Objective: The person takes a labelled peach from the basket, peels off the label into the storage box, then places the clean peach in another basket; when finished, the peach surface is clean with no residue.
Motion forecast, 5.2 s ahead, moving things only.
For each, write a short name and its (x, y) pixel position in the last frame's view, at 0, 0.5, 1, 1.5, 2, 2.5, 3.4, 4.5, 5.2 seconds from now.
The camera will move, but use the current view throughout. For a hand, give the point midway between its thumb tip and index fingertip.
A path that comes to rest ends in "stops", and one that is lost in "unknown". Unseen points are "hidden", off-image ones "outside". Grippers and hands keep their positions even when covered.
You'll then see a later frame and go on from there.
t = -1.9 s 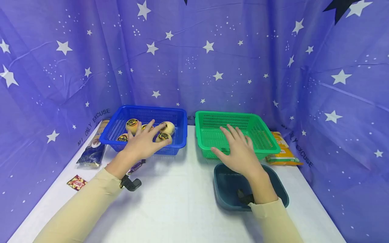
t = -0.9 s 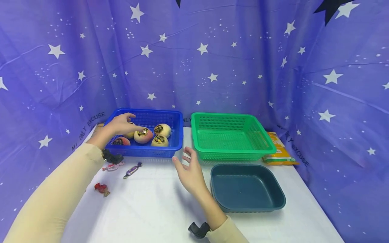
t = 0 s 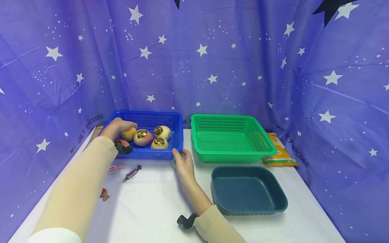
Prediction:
yellow-orange peach: (128, 133) (129, 133) (128, 133) (129, 118) (148, 126) (158, 149) (170, 191) (171, 195) (170, 196)
round black and gold label: hidden hidden hidden (128, 111) (144, 123) (153, 148) (168, 188) stops
left hand: (137, 126) (139, 127) (137, 128) (139, 113) (159, 122) (169, 147) (181, 191) stops
right hand: (185, 149) (184, 149) (184, 149) (183, 149) (183, 149) (183, 150) (183, 149) (177, 173) (175, 186)

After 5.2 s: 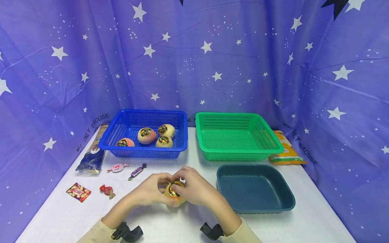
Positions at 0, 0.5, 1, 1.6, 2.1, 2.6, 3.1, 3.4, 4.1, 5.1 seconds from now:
yellow-orange peach: (175, 194) (175, 195) (175, 194) (176, 193) (177, 193) (176, 193) (176, 193) (176, 193) (176, 193) (184, 181)
round black and gold label: (175, 189) (175, 190) (175, 195) (207, 185) (223, 175) (229, 179) (226, 183) stops
right hand: (180, 185) (182, 183) (186, 190) (220, 179) (235, 171) (241, 176) (247, 180) (246, 184) (254, 161) (282, 138)

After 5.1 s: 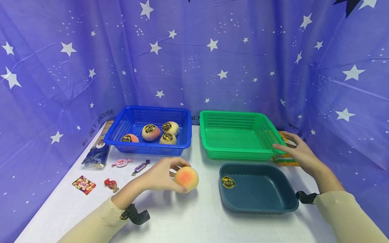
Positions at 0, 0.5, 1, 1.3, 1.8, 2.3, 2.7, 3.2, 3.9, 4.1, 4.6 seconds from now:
yellow-orange peach: (187, 179) (208, 140) (217, 131) (218, 133) (218, 137) stops
left hand: (198, 179) (218, 139) (228, 129) (229, 131) (229, 136) (232, 138) (233, 137) (231, 137) (195, 126) (182, 123) (157, 128)
right hand: (287, 139) (286, 141) (286, 142) (286, 142) (287, 142) (287, 142) (286, 140) (261, 139) (217, 156) (206, 161) (192, 158)

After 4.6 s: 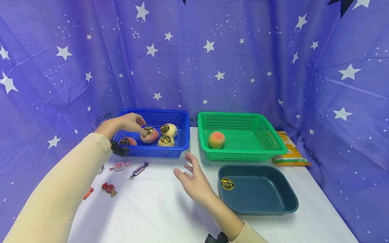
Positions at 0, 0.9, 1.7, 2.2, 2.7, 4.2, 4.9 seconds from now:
pink-red and cream peach: (128, 142) (129, 141) (137, 132) (158, 143) (172, 187) (172, 194) (172, 195)
round black and gold label: (124, 142) (124, 142) (134, 129) (150, 143) (167, 185) (174, 195) (173, 194)
left hand: (155, 130) (143, 141) (151, 130) (169, 144) (183, 189) (185, 196) (186, 196)
right hand: (189, 160) (190, 141) (189, 141) (189, 141) (189, 141) (185, 181) (186, 189)

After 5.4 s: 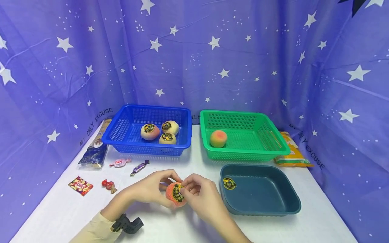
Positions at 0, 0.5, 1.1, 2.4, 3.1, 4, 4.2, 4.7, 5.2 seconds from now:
pink-red and cream peach: (176, 194) (176, 194) (177, 194) (177, 194) (178, 193) (208, 144) (216, 139) (226, 136) (230, 135)
round black and gold label: (179, 193) (196, 193) (229, 180) (247, 184) stops
left hand: (187, 195) (186, 194) (187, 194) (187, 194) (189, 191) (217, 141) (226, 136) (236, 133) (242, 132)
right hand: (190, 189) (209, 190) (241, 176) (262, 180) (266, 173) (293, 142) (290, 143) stops

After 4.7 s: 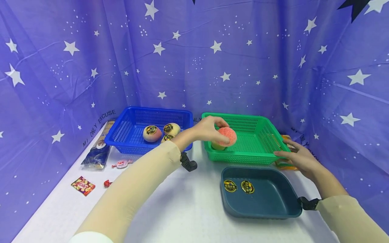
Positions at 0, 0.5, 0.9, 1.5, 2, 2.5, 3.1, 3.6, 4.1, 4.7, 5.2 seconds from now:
pink-red and cream peach: (227, 137) (231, 136) (241, 139) (235, 141) (228, 132) stops
left hand: (237, 135) (243, 134) (252, 138) (252, 140) (250, 143) (234, 138) (197, 129) (171, 128) (164, 129) stops
right hand: (289, 146) (290, 146) (290, 146) (289, 145) (289, 145) (269, 145) (237, 151) (206, 164) (196, 154) (193, 142) (194, 140)

